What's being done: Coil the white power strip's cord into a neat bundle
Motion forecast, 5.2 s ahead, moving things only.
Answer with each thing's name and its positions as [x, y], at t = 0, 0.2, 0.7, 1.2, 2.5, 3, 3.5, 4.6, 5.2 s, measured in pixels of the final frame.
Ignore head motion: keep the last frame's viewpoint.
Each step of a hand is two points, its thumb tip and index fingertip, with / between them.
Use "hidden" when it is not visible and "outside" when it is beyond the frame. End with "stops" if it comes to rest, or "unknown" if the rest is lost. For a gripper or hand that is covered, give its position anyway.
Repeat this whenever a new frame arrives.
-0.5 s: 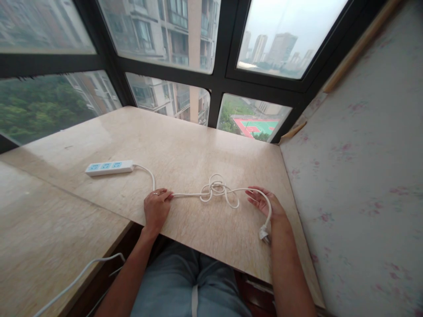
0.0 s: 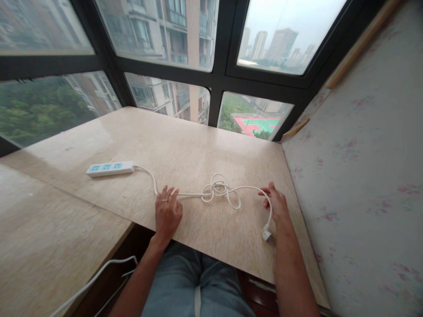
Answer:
left hand: [179, 201]/[181, 190] [200, 201]/[203, 190] [229, 210]/[229, 200] [221, 205]/[224, 198] [225, 204]/[226, 201] [219, 200]/[223, 195] [199, 200]/[204, 196] [205, 220]/[204, 228] [212, 226]/[215, 227]
right hand: [270, 182]/[261, 190] [264, 185]/[258, 192] [261, 193]/[255, 187] [266, 187]/[257, 183] [241, 224]/[241, 225] [229, 214]/[227, 211] [251, 191]/[250, 197] [256, 188]/[254, 194] [251, 188]/[254, 183]

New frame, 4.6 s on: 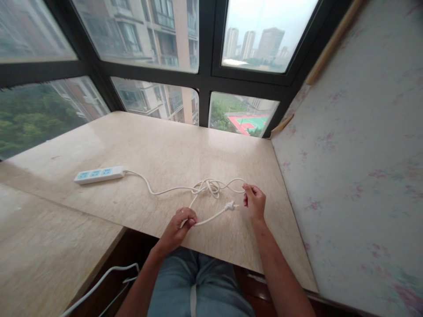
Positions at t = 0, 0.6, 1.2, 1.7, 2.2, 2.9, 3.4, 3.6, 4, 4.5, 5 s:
white power strip with cord: [100, 175] [95, 175] [89, 177] [87, 177] [82, 179] [80, 180] [86, 177] [87, 176] [87, 176] [85, 176] [89, 176]
left hand: [195, 219]/[195, 227] [204, 224]/[207, 226] [187, 191]/[187, 181] [174, 188]/[173, 185] [161, 195]/[160, 190] [173, 201]/[180, 191] [186, 204]/[193, 194] [186, 202]/[193, 195] [187, 204]/[192, 197] [190, 204]/[190, 194] [192, 202]/[190, 194]
right hand: [245, 184]/[244, 190] [241, 185]/[244, 180] [215, 214]/[214, 207] [214, 212]/[208, 209] [239, 190]/[234, 190] [199, 209]/[195, 198] [187, 213]/[184, 210] [189, 210]/[183, 209] [188, 208]/[184, 207] [213, 205]/[210, 194] [231, 197]/[230, 195]

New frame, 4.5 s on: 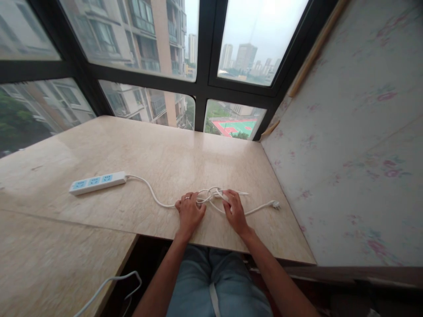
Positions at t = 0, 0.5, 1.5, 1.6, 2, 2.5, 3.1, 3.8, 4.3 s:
left hand: [201, 204]/[199, 195] [203, 202]/[199, 195] [198, 195]/[191, 195] [197, 195]/[190, 196] [194, 194]/[190, 198] [196, 195]/[194, 199] stops
right hand: [225, 202]/[222, 192] [240, 193]/[237, 192] [241, 195]/[244, 189] [237, 197]/[238, 192] [223, 218]/[224, 213] [224, 201]/[219, 194] [206, 189]/[205, 190] [229, 169]/[231, 171] [231, 187]/[229, 176]

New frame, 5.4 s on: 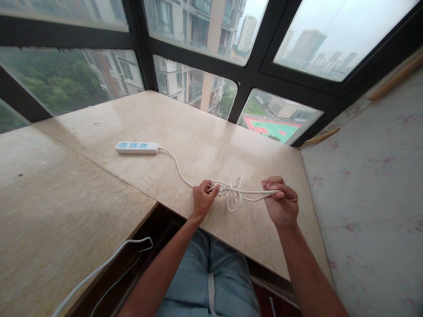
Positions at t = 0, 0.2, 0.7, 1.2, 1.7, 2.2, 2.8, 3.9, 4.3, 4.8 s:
left hand: [219, 186]/[215, 188] [219, 186]/[216, 188] [220, 188]/[217, 190] [220, 188]/[217, 189] [221, 188]/[221, 191] [223, 185]/[220, 193] [222, 188]/[221, 190] [180, 175]/[179, 169] [175, 172]/[175, 165] [200, 191]/[209, 174]
right hand: [279, 192]/[270, 189] [284, 190]/[273, 190] [273, 205]/[270, 193] [233, 195]/[236, 197] [239, 199]/[237, 198] [237, 201]/[234, 199] [301, 195]/[303, 201] [314, 167]/[316, 167] [318, 176]/[317, 173] [287, 184]/[287, 180]

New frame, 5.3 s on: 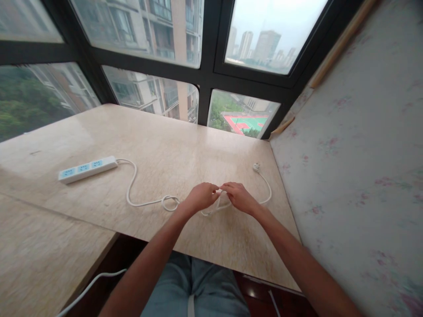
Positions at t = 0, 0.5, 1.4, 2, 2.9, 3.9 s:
white power strip with cord: [88, 169] [90, 169] [90, 170] [93, 171] [98, 170] [92, 170]
left hand: [219, 193]/[219, 193] [217, 196]/[217, 199] [229, 206]/[227, 208] [209, 199]/[207, 198] [212, 194]/[212, 198] [220, 203]/[222, 199]
right hand: [229, 193]/[218, 189] [232, 190]/[226, 192] [245, 221]/[239, 215] [243, 216]/[240, 216] stops

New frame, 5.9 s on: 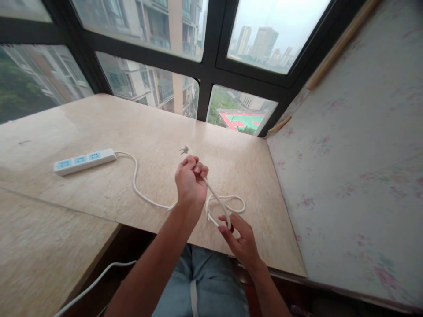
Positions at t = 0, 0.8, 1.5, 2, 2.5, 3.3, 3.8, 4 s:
white power strip with cord: [85, 161] [79, 163] [77, 164] [75, 164] [75, 164] [74, 167] [75, 167] [78, 167]
left hand: [195, 157]/[191, 158] [187, 192]/[191, 192] [144, 187]/[150, 184] [135, 189]/[138, 192] [167, 190]/[176, 182] [199, 205]/[199, 211] [208, 211]/[212, 203] [210, 216]/[211, 216]
right hand: [222, 228]/[220, 221] [272, 187]/[267, 191] [280, 174]/[279, 178] [282, 181]/[281, 186] [260, 190]/[254, 210] [211, 208]/[211, 212] [218, 209]/[218, 214] [220, 210]/[220, 217]

